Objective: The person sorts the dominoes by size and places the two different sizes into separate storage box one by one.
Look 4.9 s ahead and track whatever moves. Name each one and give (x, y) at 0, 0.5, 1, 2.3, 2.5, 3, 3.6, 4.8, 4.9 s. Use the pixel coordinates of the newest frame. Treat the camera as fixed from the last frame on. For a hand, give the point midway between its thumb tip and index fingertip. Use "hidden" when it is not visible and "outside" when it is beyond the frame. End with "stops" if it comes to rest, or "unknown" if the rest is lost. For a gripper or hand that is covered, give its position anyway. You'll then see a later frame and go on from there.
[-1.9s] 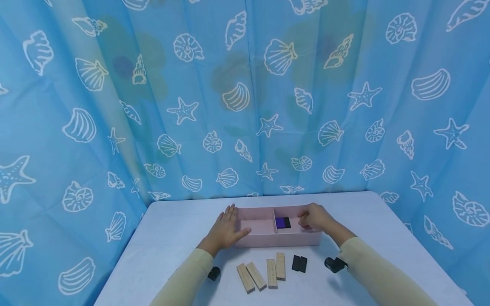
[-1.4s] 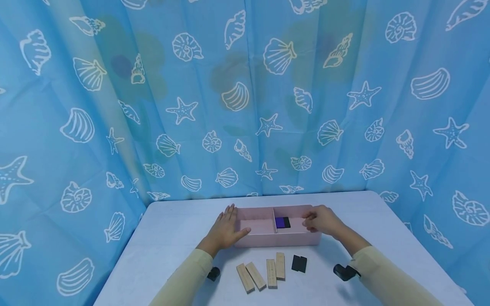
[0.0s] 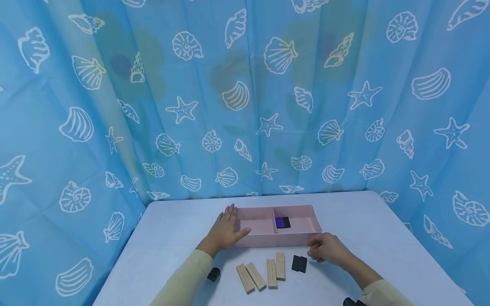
small black domino: (303, 264) (303, 264) (303, 265) (304, 265) (304, 265) (303, 265) (302, 265) (303, 238) (303, 235)
right hand: (309, 246) (308, 252) (307, 255) (305, 259) (305, 258) (304, 256) (303, 255) (304, 230) (304, 227)

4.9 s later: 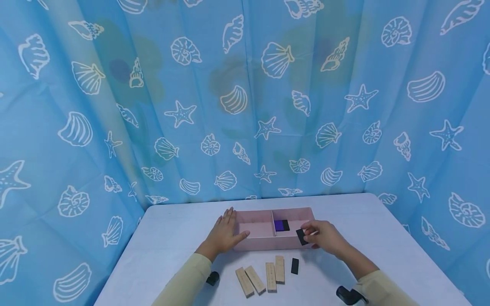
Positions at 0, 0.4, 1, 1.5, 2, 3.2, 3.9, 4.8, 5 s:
small black domino: (302, 237) (300, 225) (294, 220) (292, 221) stops
right hand: (303, 229) (303, 220) (297, 215) (296, 216) (296, 216) (298, 220) stops

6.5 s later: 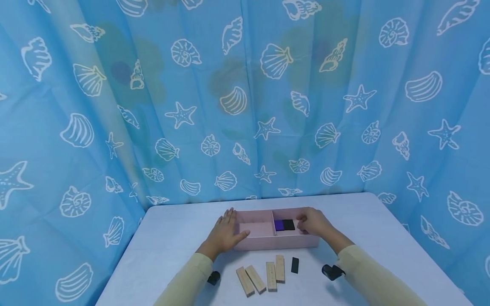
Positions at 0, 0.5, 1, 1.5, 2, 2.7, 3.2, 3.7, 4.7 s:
right hand: (300, 219) (303, 221) (307, 230) (305, 242) (300, 250) (295, 257) (296, 259) (296, 259) (296, 252)

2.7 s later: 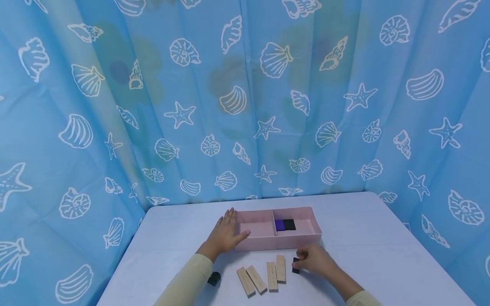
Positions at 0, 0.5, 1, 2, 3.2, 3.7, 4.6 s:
small black domino: (296, 265) (296, 265) (296, 265) (295, 259) (299, 224) stops
right hand: (296, 257) (296, 259) (297, 259) (297, 252) (301, 217) stops

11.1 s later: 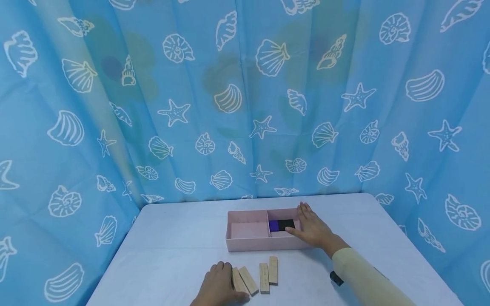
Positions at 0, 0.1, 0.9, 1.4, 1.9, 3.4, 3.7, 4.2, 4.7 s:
large wooden domino: (239, 283) (239, 283) (240, 280) (241, 277) (242, 267) (249, 219) (254, 218) (260, 225) (262, 226)
left hand: (244, 280) (245, 280) (246, 267) (243, 265) (247, 258) (253, 212) (258, 213) (264, 221) (264, 225)

